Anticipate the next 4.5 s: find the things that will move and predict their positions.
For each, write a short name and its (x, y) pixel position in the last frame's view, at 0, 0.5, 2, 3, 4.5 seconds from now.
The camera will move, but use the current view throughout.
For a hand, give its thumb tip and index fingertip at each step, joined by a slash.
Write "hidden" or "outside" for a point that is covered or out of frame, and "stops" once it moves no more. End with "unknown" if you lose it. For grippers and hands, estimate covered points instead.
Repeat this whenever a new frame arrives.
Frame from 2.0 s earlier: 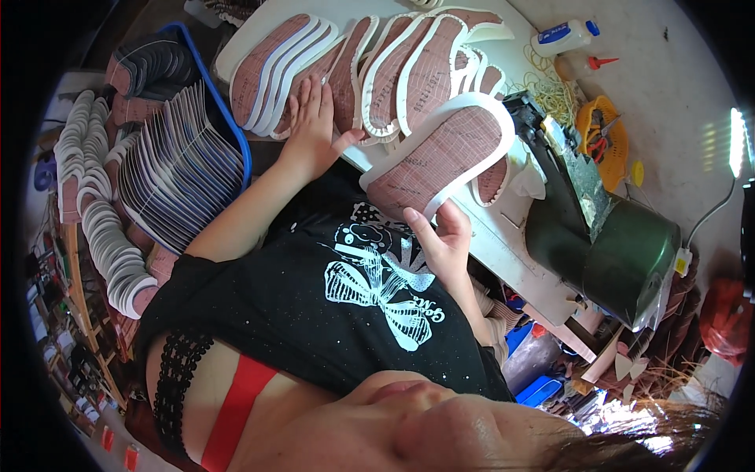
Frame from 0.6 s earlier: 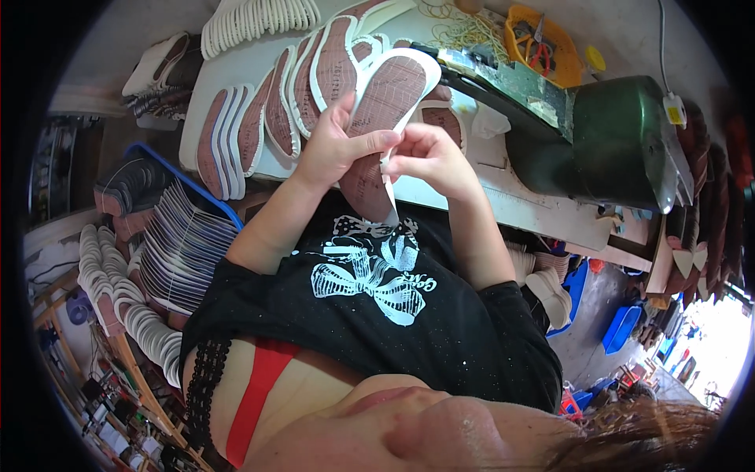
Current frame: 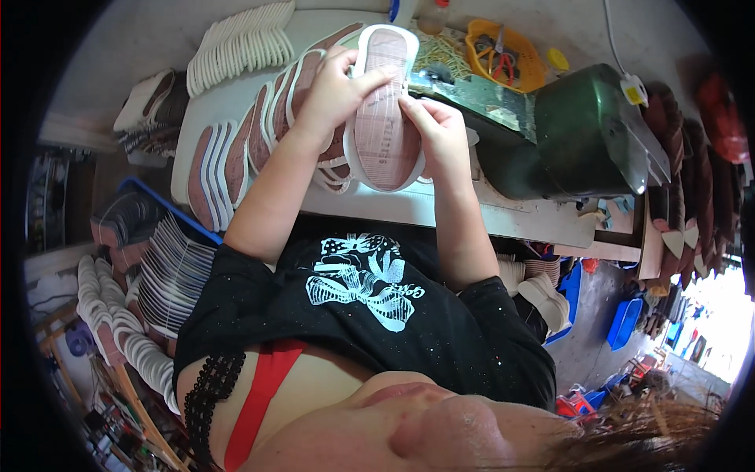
pink insole with white edging: (385, 112) (403, 95) (357, 119) (402, 103) (351, 123)
left hand: (392, 73)/(384, 66) (404, 53)/(394, 53) (391, 87)/(373, 98) (409, 71)/(376, 81) (402, 84)/(377, 91)
right hand: (406, 100)/(393, 111) (432, 118)/(416, 121) (426, 87)/(406, 91) (389, 159)/(378, 162) (421, 84)/(404, 87)

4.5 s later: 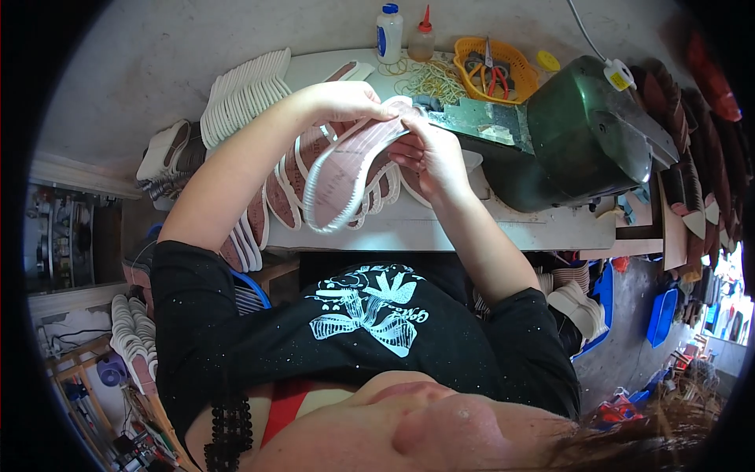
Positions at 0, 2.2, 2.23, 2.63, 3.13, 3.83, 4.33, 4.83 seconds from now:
pink insole with white edging: (354, 163) (343, 174) stops
pink insole with white edging: (231, 251) (353, 200) (360, 202) (370, 164) (361, 147) (400, 125) (383, 115) (359, 115)
left hand: (395, 118)/(374, 129) (351, 171)/(362, 163) (359, 173)/(367, 164) (377, 182)/(359, 159) (383, 156)/(368, 129) (397, 91)/(380, 89) (392, 76)/(369, 69) (389, 105)/(375, 100)
right hand: (412, 116)/(398, 121) (390, 212)/(355, 203) (383, 216)/(354, 201) (371, 211)/(371, 200) (387, 192)/(384, 197) (427, 138)/(418, 143) (401, 137)/(389, 144) (416, 115)/(401, 120)

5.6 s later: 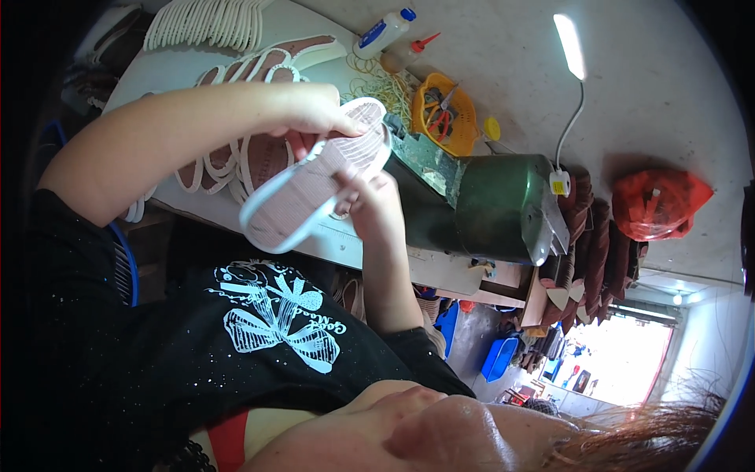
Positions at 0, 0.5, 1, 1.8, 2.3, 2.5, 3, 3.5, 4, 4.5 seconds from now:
pink insole with white edging: (321, 177) (351, 153) (365, 120) (356, 111) (311, 174) (305, 149) (297, 138) (297, 149) (362, 176) (366, 132)
left hand: (367, 132)/(338, 146) (367, 127)/(351, 127) (389, 84)/(364, 86) (358, 114)/(357, 100) (361, 147)/(325, 139) (356, 134)/(323, 126) (358, 129)/(334, 126) (364, 123)/(339, 126) (379, 120)/(346, 139) (366, 78)/(339, 89)
right hand: (350, 172)/(337, 173) (364, 169)/(355, 162) (357, 168)/(340, 165) (382, 138)/(356, 133) (383, 139)/(362, 131) (377, 133)/(354, 125) (377, 128)/(352, 120) (381, 120)/(353, 115) (376, 187)/(357, 180) (378, 146)/(357, 139)

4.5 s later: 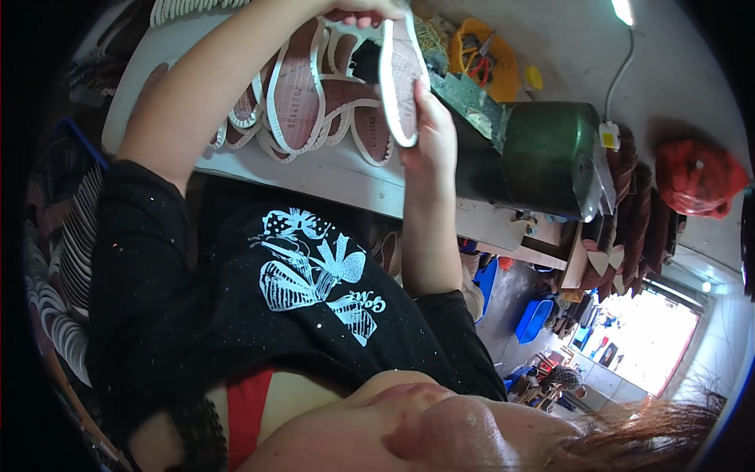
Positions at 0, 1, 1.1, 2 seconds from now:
pink insole with white edging: (403, 73) (300, 118) (299, 116) (253, 127)
left hand: (399, 20)/(370, 33) (312, 138)/(324, 75) (311, 136)/(322, 74) (269, 91)/(281, 50)
right hand: (417, 86)/(394, 80) (345, 105)/(343, 75) (344, 104)/(341, 74) (366, 0)/(373, 8)

